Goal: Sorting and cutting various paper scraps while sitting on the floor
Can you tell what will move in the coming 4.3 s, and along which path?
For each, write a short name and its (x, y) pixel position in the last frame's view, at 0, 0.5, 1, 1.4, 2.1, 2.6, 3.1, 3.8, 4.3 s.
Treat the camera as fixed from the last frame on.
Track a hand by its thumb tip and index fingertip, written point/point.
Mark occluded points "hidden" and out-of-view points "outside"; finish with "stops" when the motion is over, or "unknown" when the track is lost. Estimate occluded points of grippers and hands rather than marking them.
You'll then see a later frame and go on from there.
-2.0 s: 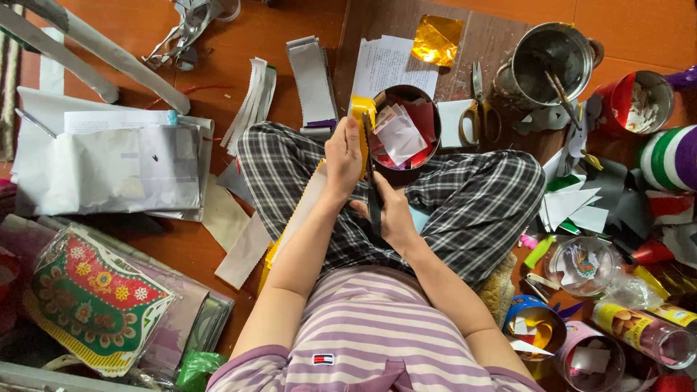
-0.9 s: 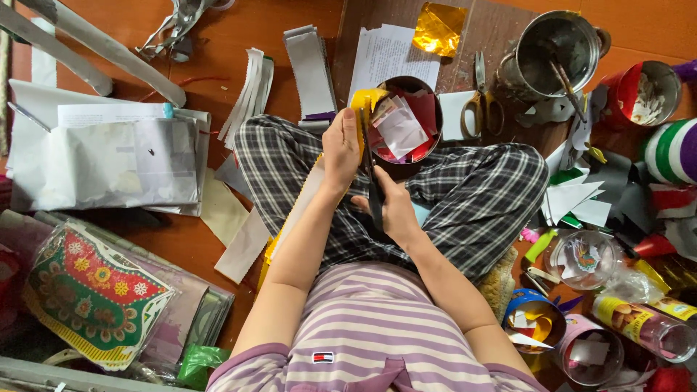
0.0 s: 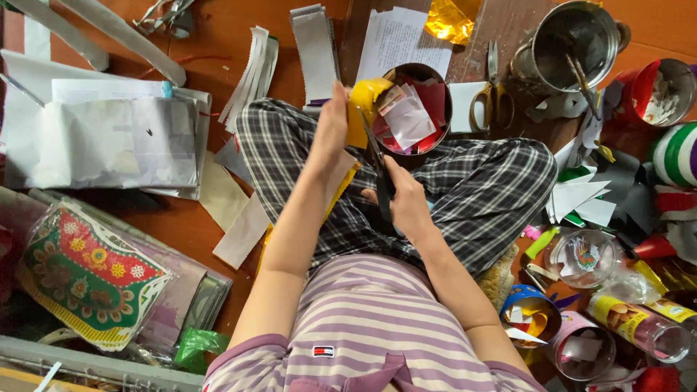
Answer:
black-handled pinking shears: (380, 172) (474, 92) (485, 77) (487, 85) stops
gold foil strip bundle: (360, 107) (357, 81) (377, 92) (400, 146) (359, 160) (375, 134) (336, 101) (368, 137) (379, 154)
left hand: (343, 83)/(371, 90) (361, 93)/(358, 66) (378, 118)/(371, 76) (392, 162)/(400, 141) (340, 153)/(357, 152) (363, 156)/(373, 151) (335, 94)/(340, 94) (378, 146)/(377, 132) (388, 163)/(387, 151)
right hand: (360, 192)/(379, 154) (455, 113)/(477, 89) (473, 99)/(480, 84) (423, 110)/(426, 106) (386, 130)/(386, 119) (386, 131)/(383, 108) (499, 346)/(458, 347) (379, 158)/(375, 145) (385, 131)/(393, 116)

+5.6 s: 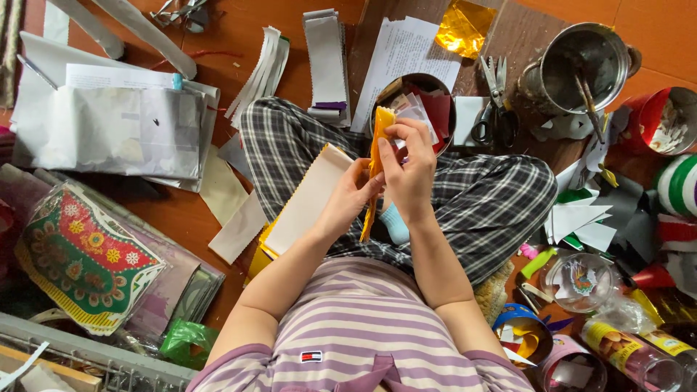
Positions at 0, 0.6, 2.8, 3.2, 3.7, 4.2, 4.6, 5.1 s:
black-handled pinking shears: (495, 103) (495, 103) (495, 103) (495, 103) (495, 103) (495, 103) (495, 100) (382, 194)
gold foil strip bundle: (377, 166) (372, 165) (218, 34) (226, 53) stops
white-backed yellow zigzag strip bundle: (308, 198) (308, 198) (308, 198) (308, 198) (306, 209) (307, 204) (297, 193) (291, 193)
left hand: (385, 174)/(381, 166) (385, 173)/(379, 166) (227, 67)/(217, 56) (256, 142)/(258, 145) (316, 166)/(320, 145) (313, 170)/(319, 161) (305, 154)/(306, 143) (301, 152)/(303, 136)

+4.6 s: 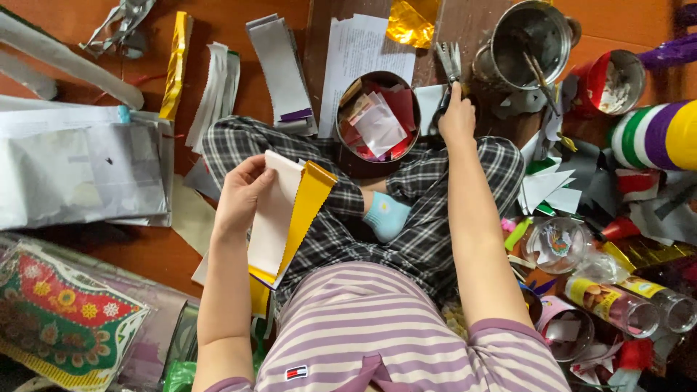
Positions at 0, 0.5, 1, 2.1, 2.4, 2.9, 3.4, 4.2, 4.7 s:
black-handled pinking shears: (452, 85) (359, 200) (342, 223) (348, 215) (409, 137) (454, 93) stops
white-backed yellow zigzag strip bundle: (273, 212) (269, 214) (278, 210) (285, 219) (287, 215) (283, 220) (312, 225) (266, 151) (247, 150)
left hand: (275, 173)/(274, 161) (270, 172)/(269, 155) (280, 174)/(277, 154) (291, 179)/(295, 158) (287, 171)/(288, 163) (278, 198)/(281, 193) (288, 236)/(309, 186) (250, 120)/(259, 118) (215, 121)/(226, 119)
right hand: (447, 115)/(459, 86) (371, 234)/(359, 204) (356, 256)/(330, 221) (345, 239)/(337, 202) (392, 152)/(405, 121) (415, 123)/(413, 106) (321, 203)/(310, 197) (408, 319)/(373, 312) (378, 152)/(375, 159)

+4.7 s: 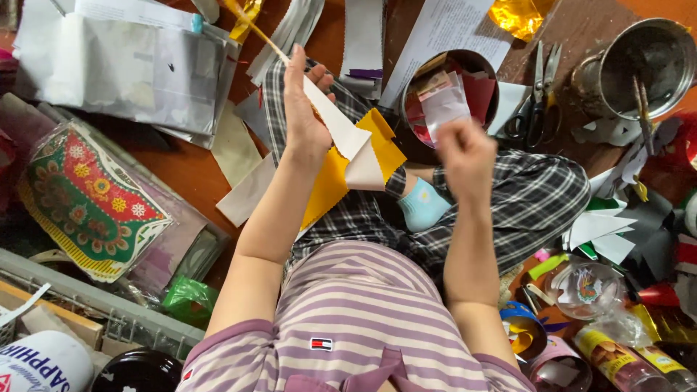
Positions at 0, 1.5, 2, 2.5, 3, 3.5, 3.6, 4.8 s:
black-handled pinking shears: (538, 98) (347, 230) (340, 208) (337, 208) (335, 202) (516, 106) (537, 100) (537, 105)
white-backed yellow zigzag strip bundle: (313, 93) (233, 93) (222, 122) (223, 136) (230, 155) (296, 62) (319, 59) (357, 79)
single white zigzag paper strip: (364, 166) (361, 153) (352, 179) stops
left hand: (296, 51)/(303, 53) (235, 90)/(229, 56) (220, 125)/(207, 80) (226, 145)/(210, 91) (226, 164)/(209, 106) (298, 41)/(309, 31) (321, 34)/(333, 43) (368, 52)/(361, 58)
right hand: (445, 135)/(440, 142) (359, 262)/(331, 228) (351, 237)/(321, 203) (334, 234)/(317, 211) (333, 228)/(318, 206) (504, 131)/(521, 107) (518, 124)/(530, 110) (378, 170)/(387, 164)

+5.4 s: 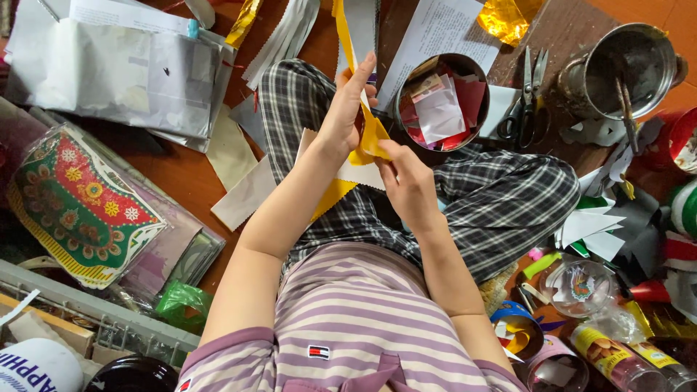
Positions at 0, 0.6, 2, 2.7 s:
white-backed yellow zigzag strip bundle: (357, 78) (357, 81) (413, 156) (252, 168)
left hand: (368, 57)/(367, 69) (368, 59)/(368, 76) (423, 162)/(426, 138) (264, 175)/(290, 166)
right hand: (379, 161)/(381, 147) (372, 163)/(380, 158) (432, 132)/(416, 130) (346, 162)/(355, 153)

